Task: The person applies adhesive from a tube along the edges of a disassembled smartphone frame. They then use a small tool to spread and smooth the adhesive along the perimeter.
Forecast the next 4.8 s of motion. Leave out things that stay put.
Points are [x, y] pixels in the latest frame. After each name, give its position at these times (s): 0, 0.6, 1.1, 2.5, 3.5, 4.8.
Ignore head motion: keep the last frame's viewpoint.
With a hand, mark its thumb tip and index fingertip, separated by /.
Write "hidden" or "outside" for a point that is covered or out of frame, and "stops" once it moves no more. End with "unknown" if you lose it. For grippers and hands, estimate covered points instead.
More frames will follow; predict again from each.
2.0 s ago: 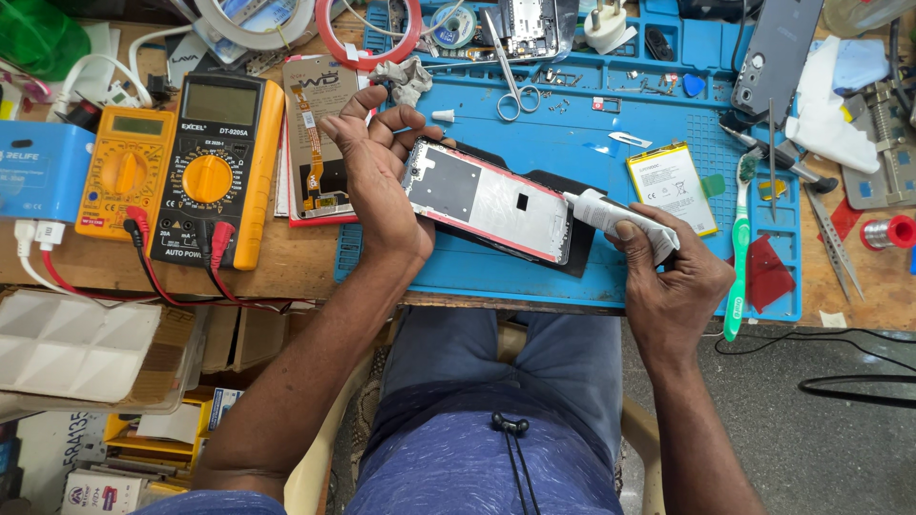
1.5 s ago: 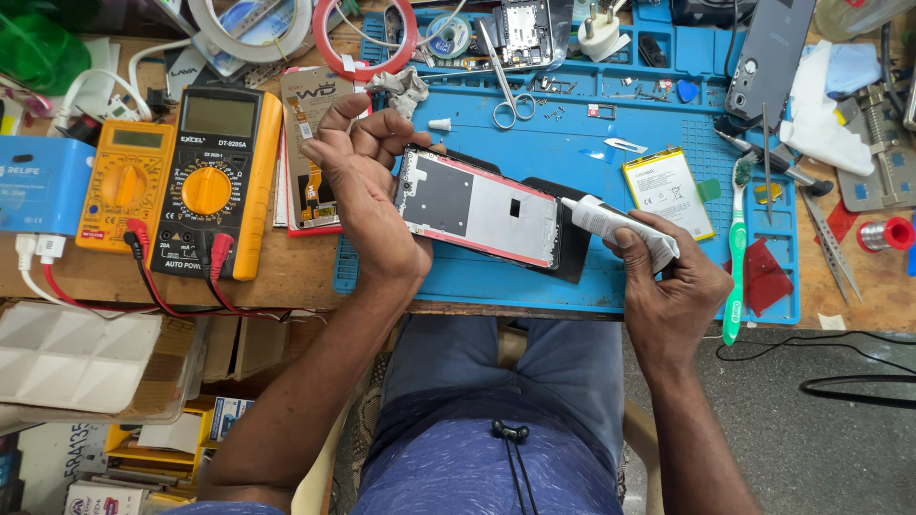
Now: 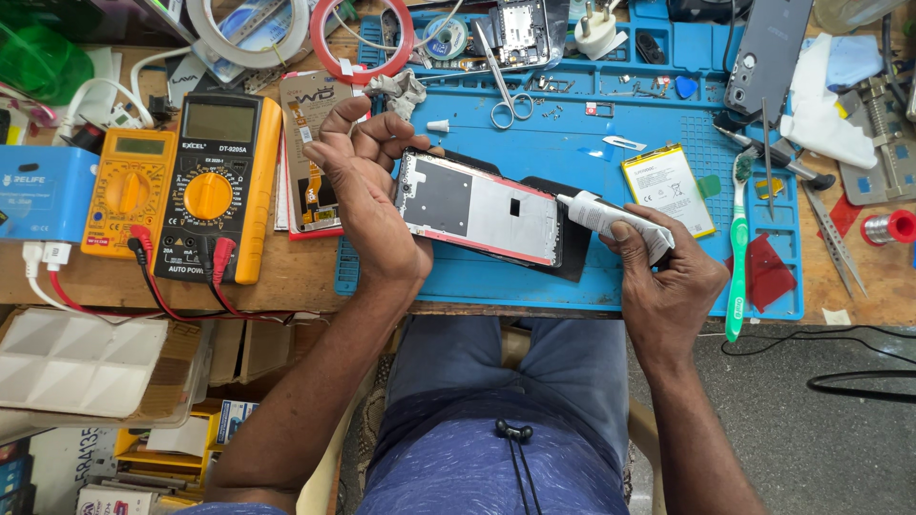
disassembled smartphone frame: [479, 209] [483, 210] [499, 238] stops
white adhesive tube: [620, 225] [622, 226] [622, 229] [618, 236] [616, 242] [622, 264]
left hand: [304, 152]/[371, 103] [322, 149]/[378, 110] [465, 280]/[391, 161] [503, 292]/[453, 176] [504, 292]/[453, 174] [506, 294]/[453, 182]
right hand: [615, 226]/[627, 208] [618, 227]/[629, 211] [618, 233]/[631, 213] [616, 241]/[635, 220] [614, 249]/[634, 230] [618, 268]/[637, 252]

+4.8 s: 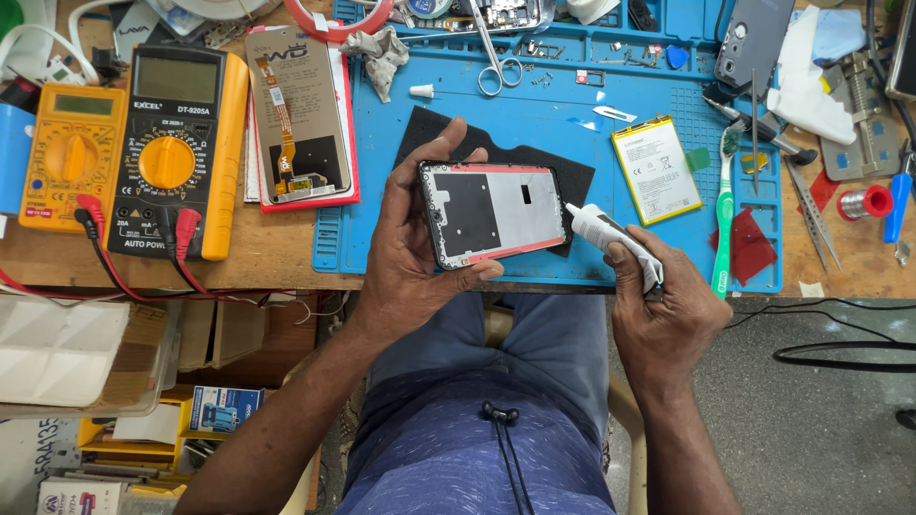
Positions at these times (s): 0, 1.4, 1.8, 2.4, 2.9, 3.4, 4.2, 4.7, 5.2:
disassembled smartphone frame: [492, 213] [495, 215] [496, 216] [497, 194] stops
white adhesive tube: [617, 242] [621, 266] [625, 279] [685, 265] [666, 239] [641, 230] [637, 231] stops
left hand: [501, 275]/[444, 156] [501, 278]/[447, 158] [501, 277]/[446, 160] [487, 243]/[437, 136] [497, 251]/[445, 140] [504, 257]/[451, 141] stops
right hand: [613, 246]/[632, 229] [619, 272]/[639, 256] [621, 281]/[642, 263] [685, 260]/[691, 248] [665, 237]/[672, 221] [639, 232]/[654, 214] [636, 235]/[649, 216] [636, 237]/[650, 221] [637, 240]/[651, 223]

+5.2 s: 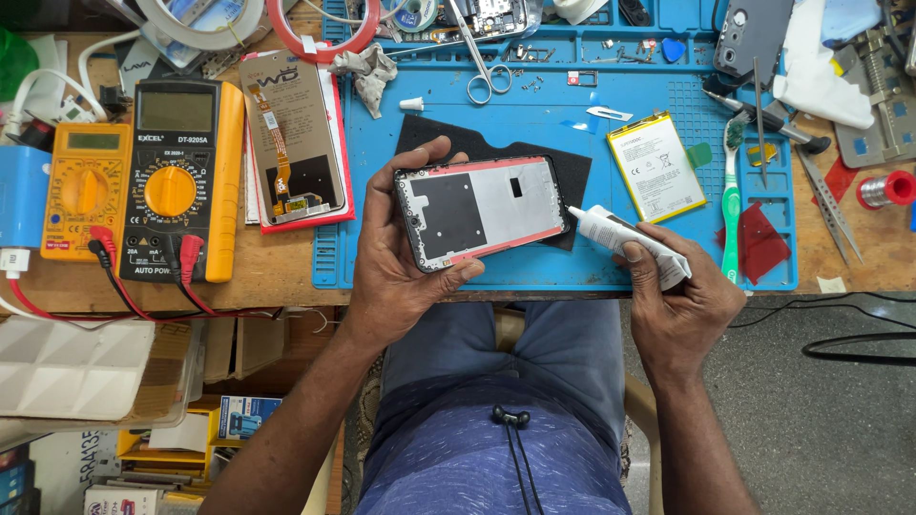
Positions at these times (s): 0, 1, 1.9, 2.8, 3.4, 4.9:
disassembled smartphone frame: [479, 210] [479, 210] [480, 212] [480, 213] [481, 213] [510, 197]
white adhesive tube: [631, 242] [633, 242] [632, 245] [633, 250] [635, 253] [742, 247]
right hand: [630, 244]/[644, 227] [628, 244]/[642, 228] [630, 245]/[641, 231] [630, 251]/[642, 238] [631, 253]/[645, 239] [747, 244]/[738, 236]

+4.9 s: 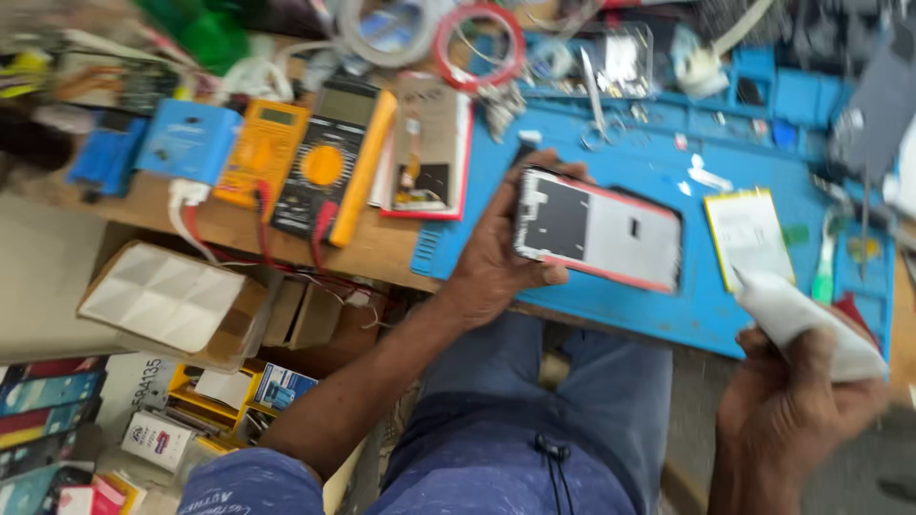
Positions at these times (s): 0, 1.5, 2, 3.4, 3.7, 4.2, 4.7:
disassembled smartphone frame: [598, 230] [551, 190] stops
white adhesive tube: [804, 323] [558, 206] stops
left hand: [569, 280]/[549, 160] [479, 162]/[536, 124] stops
right hand: [810, 320]/[800, 313] [551, 209]/[567, 183] [551, 209]/[566, 184] [550, 212]/[562, 187] stops

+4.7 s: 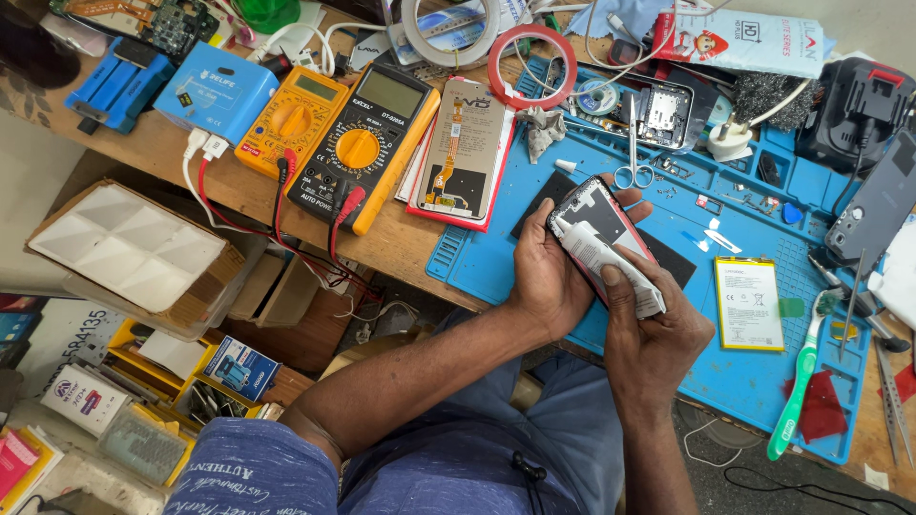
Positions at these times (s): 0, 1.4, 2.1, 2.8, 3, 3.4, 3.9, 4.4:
disassembled smartphone frame: [604, 242] [619, 251] stops
white adhesive tube: [611, 266] [628, 258] [632, 259] [633, 261] [633, 262] [632, 266] [631, 274] [634, 279]
left hand: [546, 197]/[609, 180] [569, 181]/[641, 180] stops
right hand: [606, 268]/[621, 249] [625, 258]/[635, 242] [628, 257]/[636, 240] [626, 263]/[639, 244] [627, 263]/[637, 244] [624, 269]/[636, 249] [626, 272]/[636, 257] [630, 279]/[636, 261]

